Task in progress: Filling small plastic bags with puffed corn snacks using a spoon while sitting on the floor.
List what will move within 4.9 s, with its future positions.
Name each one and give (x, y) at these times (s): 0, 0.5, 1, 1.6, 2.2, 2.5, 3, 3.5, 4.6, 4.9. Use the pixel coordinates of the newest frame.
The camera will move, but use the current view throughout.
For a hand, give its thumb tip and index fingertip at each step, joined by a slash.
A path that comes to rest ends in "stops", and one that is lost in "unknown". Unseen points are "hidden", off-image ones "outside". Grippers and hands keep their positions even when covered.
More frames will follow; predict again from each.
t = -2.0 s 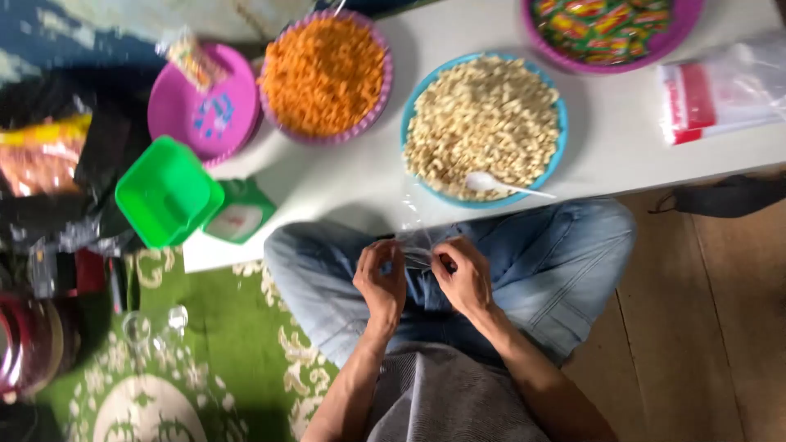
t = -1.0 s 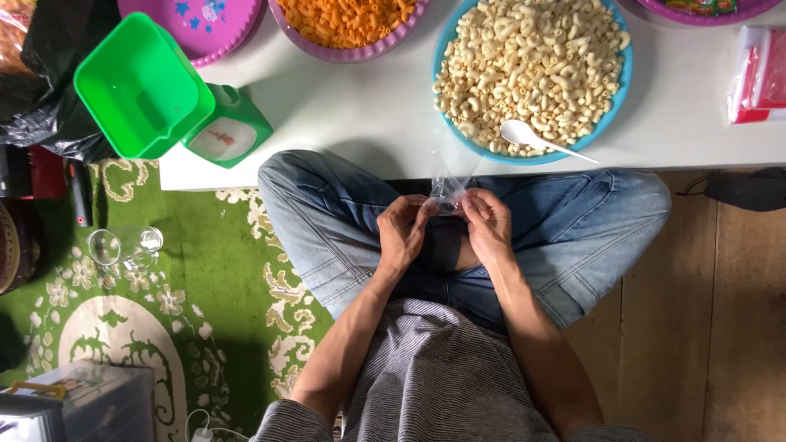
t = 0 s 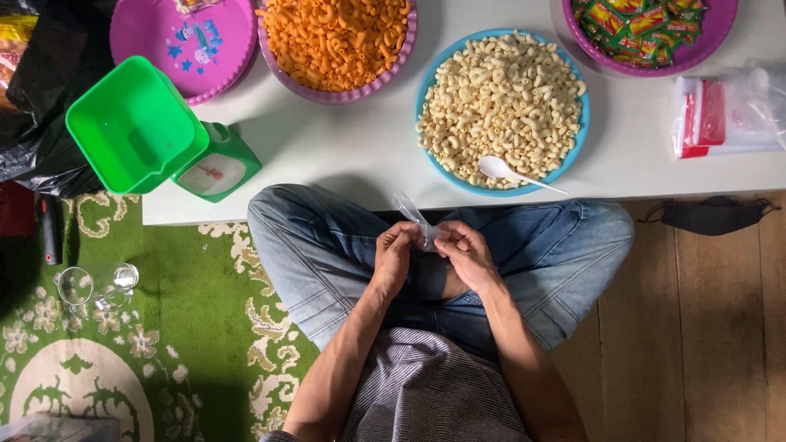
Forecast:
small clear plastic bag: (421, 226) (435, 232) (430, 233) (429, 237) (435, 242) (434, 232) (435, 228) (442, 228) (436, 242) (437, 239)
left hand: (417, 228)/(421, 236) (431, 241)/(424, 239) (431, 242)/(418, 234) (427, 232)/(419, 238) (430, 233)/(435, 229) (429, 243)/(426, 227) (426, 236)/(423, 229) (431, 235)/(422, 244) (423, 235)/(418, 235) (431, 240)/(423, 226)
right hand: (433, 242)/(436, 229) (448, 224)/(449, 233) (431, 249)/(440, 233) (443, 243)/(443, 242) (448, 238)/(447, 232) (447, 237)/(451, 229) (449, 236)/(451, 230) (456, 237)/(453, 245) (450, 241)/(454, 235) (451, 240)/(452, 237)

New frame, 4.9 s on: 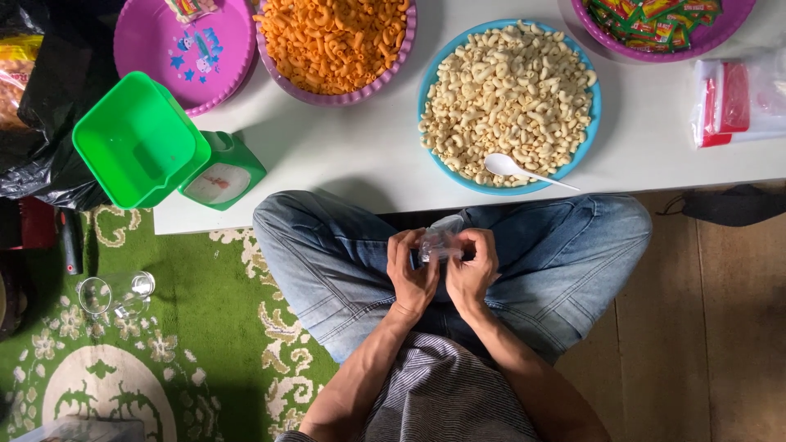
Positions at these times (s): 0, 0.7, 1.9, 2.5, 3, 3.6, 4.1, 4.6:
left hand: (433, 242)/(425, 229) (421, 249)/(425, 230) (421, 246)/(425, 240) (412, 236)/(413, 236) (424, 252)/(408, 237) (439, 250)/(433, 250) (431, 243)/(436, 249) (448, 247)/(439, 244)

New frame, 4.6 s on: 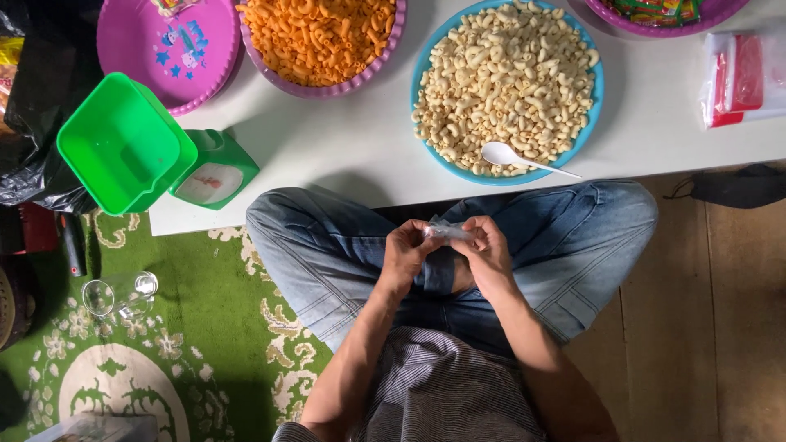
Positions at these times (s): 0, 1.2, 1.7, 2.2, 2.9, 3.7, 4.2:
small clear plastic bag: (446, 230) (447, 237) (443, 225) (443, 224) (452, 220) (430, 214) (410, 205)
white plastic spoon: (522, 160) (522, 160) (522, 160) (522, 160) (522, 160) (531, 160) (542, 163)
left hand: (445, 236)/(436, 233) (446, 250)/(432, 226) (435, 238)/(419, 209) (434, 229)/(431, 226) (435, 219)/(434, 211) (411, 215)/(409, 209) (395, 210)/(392, 203)
right hand: (446, 241)/(460, 227) (469, 238)/(464, 235) (455, 238)/(463, 231) (455, 229)/(462, 227) (507, 203)/(517, 203) (556, 165)/(566, 168) (570, 156)/(581, 157)

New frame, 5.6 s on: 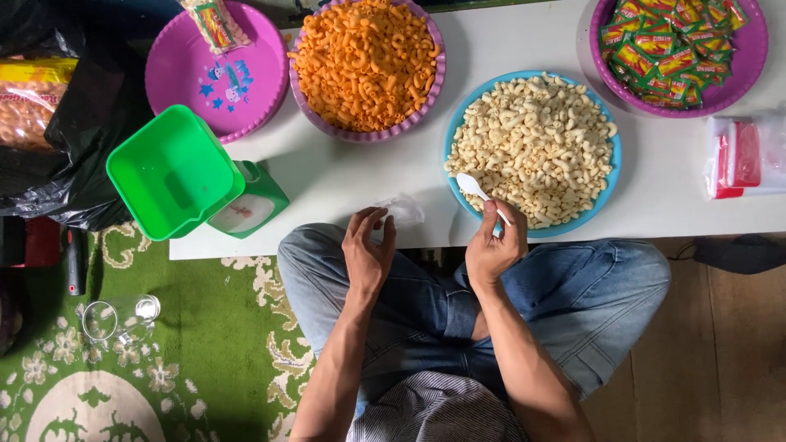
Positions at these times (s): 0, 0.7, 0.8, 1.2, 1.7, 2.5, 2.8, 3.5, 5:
small clear plastic bag: (402, 211) (402, 210) (403, 213) (405, 212) (407, 213) (434, 217) stops
white plastic spoon: (483, 196) (468, 178) (470, 179) (480, 186) (502, 187) (526, 211) (515, 221) (513, 218) (519, 210)
left hand: (391, 218)/(387, 208) (391, 217)/(387, 208) (391, 217)/(387, 208) (393, 218)/(389, 209) (395, 218)/(391, 209) (417, 215)/(417, 210) stops
right hand: (490, 198)/(492, 196) (474, 182)/(475, 181) (478, 183)/(479, 180) (486, 191)/(487, 189) (514, 189)/(512, 189) (550, 212)/(541, 217) (540, 219)/(532, 223) (536, 218)/(525, 221) (543, 213)/(534, 213)

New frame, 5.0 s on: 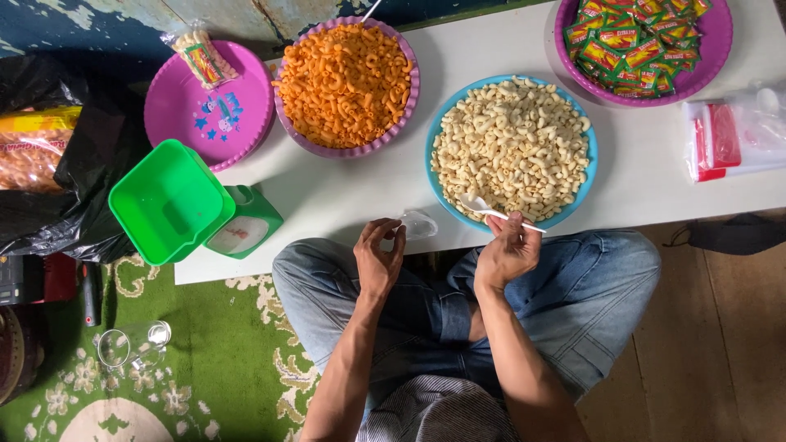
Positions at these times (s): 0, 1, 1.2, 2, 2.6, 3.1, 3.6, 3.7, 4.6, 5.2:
small clear plastic bag: (418, 225) (418, 224) (419, 225) (418, 225) (419, 225) (435, 230) (457, 231) (462, 235) (458, 239) (447, 239)
white plastic spoon: (495, 212) (517, 221) (523, 219) (524, 217) (521, 216) (521, 216) (514, 242) (504, 249) (477, 256) (525, 235)
left hand: (403, 226)/(402, 221) (402, 226)/(402, 221) (403, 227)/(402, 221) (403, 228)/(402, 222) (404, 228)/(402, 222) (417, 237)/(418, 225) (446, 239)/(445, 221) (451, 241)/(450, 222) (445, 247)/(446, 229) (430, 246)/(433, 230)
right hand: (519, 214)/(511, 215) (535, 216)/(527, 223) (544, 214)/(534, 222) (536, 214)/(532, 215) (538, 221)/(534, 221) (542, 220)/(537, 219) (543, 248)/(540, 245) (532, 253)/(528, 250) (472, 264)/(473, 258) (543, 232)/(538, 237)

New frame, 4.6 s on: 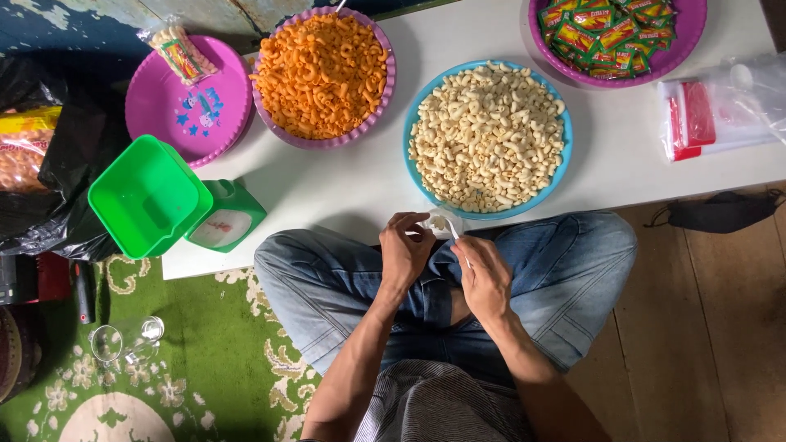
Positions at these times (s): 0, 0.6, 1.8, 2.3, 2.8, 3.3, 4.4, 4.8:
small clear plastic bag: (440, 223) (429, 224) (406, 216) (410, 218) (411, 216) (411, 216) (411, 216) (420, 218)
white plastic spoon: (456, 238) (502, 216) (485, 207) (487, 209) (486, 209) (487, 212) (484, 208) (490, 211)
left hand: (427, 231)/(428, 214) (412, 231)/(414, 216) (395, 223)/(393, 214) (398, 221)/(396, 212) (400, 220)/(397, 211) (399, 220)/(398, 210) (399, 219)/(398, 210) (407, 221)/(406, 210)
right hand: (451, 247)/(452, 240) (519, 212)/(514, 217) (493, 202)/(489, 207) (501, 210)/(496, 208) (502, 211)/(498, 210) (503, 217)/(499, 213) (503, 212)/(501, 209) (513, 215)/(510, 212)

